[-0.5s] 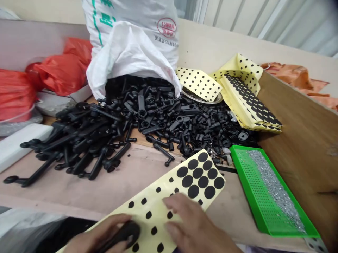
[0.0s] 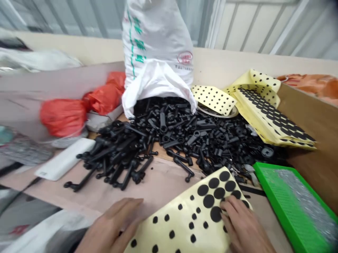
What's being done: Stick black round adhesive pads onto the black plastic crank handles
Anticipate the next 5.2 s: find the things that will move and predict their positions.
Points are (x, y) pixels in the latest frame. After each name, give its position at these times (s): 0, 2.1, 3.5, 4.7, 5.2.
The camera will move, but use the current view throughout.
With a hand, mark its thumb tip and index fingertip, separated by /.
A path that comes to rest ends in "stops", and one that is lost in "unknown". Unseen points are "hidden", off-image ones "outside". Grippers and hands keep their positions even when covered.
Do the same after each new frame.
black plastic crank handle: hidden (154, 181) (184, 207) (182, 213) (180, 206)
black round adhesive pad: (216, 214) (215, 224) (197, 202) (193, 206) (191, 203)
right hand: (225, 212)/(219, 208) (227, 229)/(226, 238) (206, 204)/(209, 209) (201, 208)/(204, 211) (200, 204)/(204, 213)

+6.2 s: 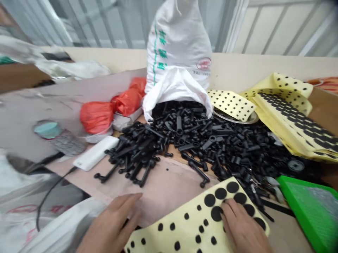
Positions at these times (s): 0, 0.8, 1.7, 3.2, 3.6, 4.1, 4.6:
yellow backing sheet with black pads: (187, 226) (187, 226) (187, 226) (180, 235) (183, 232) (181, 230) (191, 231)
black plastic crank handle: hidden (162, 183) (162, 183) (161, 183) (161, 183) (161, 183) (166, 177)
black round adhesive pad: (217, 214) (217, 214) (212, 221) (211, 211) (213, 209) (213, 210) (216, 219)
left hand: (138, 209)/(141, 196) (160, 190)/(164, 178) (160, 191)/(164, 178) (181, 221)/(202, 210) (203, 224)/(213, 211) (201, 225)/(212, 217) (170, 178)/(171, 170)
right hand: (225, 213)/(218, 209) (223, 212)/(219, 215) (220, 224)/(218, 232) (220, 212)/(218, 219) (222, 211)/(218, 214) (222, 216)/(220, 224) (227, 228)/(227, 231)

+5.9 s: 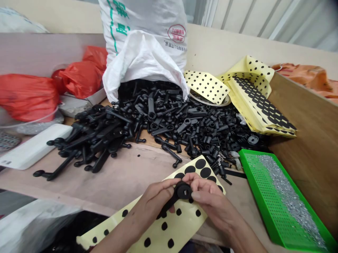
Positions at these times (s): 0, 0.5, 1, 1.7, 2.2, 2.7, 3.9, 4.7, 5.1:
black plastic crank handle: (170, 202) (167, 203) (168, 196) (168, 190) (168, 189) (165, 187) (173, 193) (174, 197) (173, 196)
black round adhesive pad: (184, 191) (181, 192) (183, 189) (172, 217) (181, 193) (180, 194) (193, 196) (187, 193) (185, 193)
left hand: (176, 185)/(183, 182) (173, 185)/(182, 184) (175, 193)/(180, 183) (171, 187)/(176, 173) (178, 194)/(179, 193) (176, 194)/(173, 202) (177, 198)/(177, 176) (177, 205)/(185, 183) (180, 199)/(185, 183)
right hand: (194, 197)/(197, 198) (188, 195)/(193, 198) (189, 195)/(193, 200) (181, 225)/(184, 228) (186, 201)/(188, 205) (189, 196)/(187, 200) (200, 191)/(204, 199) (195, 189)/(199, 198) (194, 189)/(197, 199)

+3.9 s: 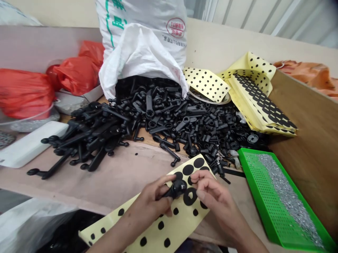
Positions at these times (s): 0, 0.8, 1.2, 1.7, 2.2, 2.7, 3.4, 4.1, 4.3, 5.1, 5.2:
black plastic crank handle: (170, 193) (172, 196) (170, 196) (168, 197) (162, 204) hidden hidden hidden hidden hidden hidden
black plastic crank handle: hidden hidden hidden hidden hidden hidden hidden (152, 178) (153, 194) (156, 201) (159, 200)
black round adhesive pad: (190, 196) (185, 192) (182, 193) (182, 193) (174, 195) hidden hidden hidden hidden hidden hidden
black round adhesive pad: (178, 176) (178, 176) (178, 176) (178, 176) (178, 176) (178, 176) (178, 176) (178, 176) (177, 180) (188, 180) (188, 183)
left hand: (174, 198)/(175, 175) (174, 204)/(183, 182) (177, 199)/(183, 182) (179, 194)/(182, 184) (167, 204)/(173, 194) (94, 185)/(97, 169) (115, 149)/(112, 149) (152, 183)/(158, 167) (159, 198)/(164, 179) (168, 192)/(171, 183) (171, 191)/(173, 181)
right hand: (198, 191)/(201, 199) (193, 188)/(196, 198) (192, 189)/(194, 198) (190, 190)/(191, 199) (178, 199)/(182, 200) (185, 180)/(180, 181) (183, 179)/(180, 177) (182, 180)/(180, 186) (182, 183)/(179, 189) (193, 181)/(196, 186) (195, 181)/(197, 187)

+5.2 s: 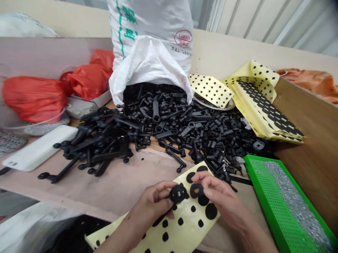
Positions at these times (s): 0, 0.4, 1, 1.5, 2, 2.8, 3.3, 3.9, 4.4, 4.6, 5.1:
yellow backing sheet with black pads: (157, 219) (157, 219) (157, 219) (157, 219) (157, 219) (157, 219) (161, 216) (163, 214) (167, 216) (169, 218) (169, 218)
black plastic crank handle: (167, 208) (172, 205) (172, 207) (171, 207) (168, 198) hidden hidden hidden hidden hidden hidden
black plastic crank handle: hidden hidden hidden hidden hidden hidden (66, 175) (130, 180) (183, 197) (184, 194) (184, 192)
black round adhesive pad: (196, 190) (187, 195) (184, 196) (182, 196) (179, 192) hidden hidden hidden hidden hidden hidden
left hand: (179, 199)/(180, 188) (179, 194)/(184, 185) (178, 191)/(188, 188) (180, 194)/(186, 190) (177, 196)/(179, 188) unknown
right hand: (204, 189)/(206, 195) (197, 194)/(199, 200) (194, 195)/(196, 202) (192, 196)/(195, 205) (189, 190)/(186, 194) (194, 199)/(188, 200) unknown

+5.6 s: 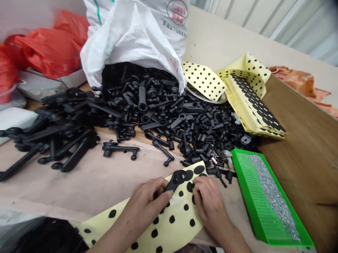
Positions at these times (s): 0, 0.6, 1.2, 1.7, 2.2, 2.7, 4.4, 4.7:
black plastic crank handle: (169, 188) (169, 190) (168, 188) (172, 191) (170, 192) (169, 198) hidden hidden
black round adhesive pad: (191, 187) (190, 187) (199, 188) (186, 187) (183, 187) (182, 187) hidden hidden
left hand: (171, 191)/(169, 198) (172, 193)/(169, 202) (170, 195)/(183, 177) (175, 194)/(184, 178) (174, 194)/(185, 179) (176, 187)/(184, 185) (116, 208)/(123, 192) (121, 169)/(125, 153)
right hand: (199, 190)/(193, 194) (199, 193)/(191, 198) (206, 186)/(210, 192) (194, 186)/(197, 190) (192, 185)/(194, 191) (190, 186)/(193, 191) (205, 200)/(201, 201) (205, 199)/(203, 206)

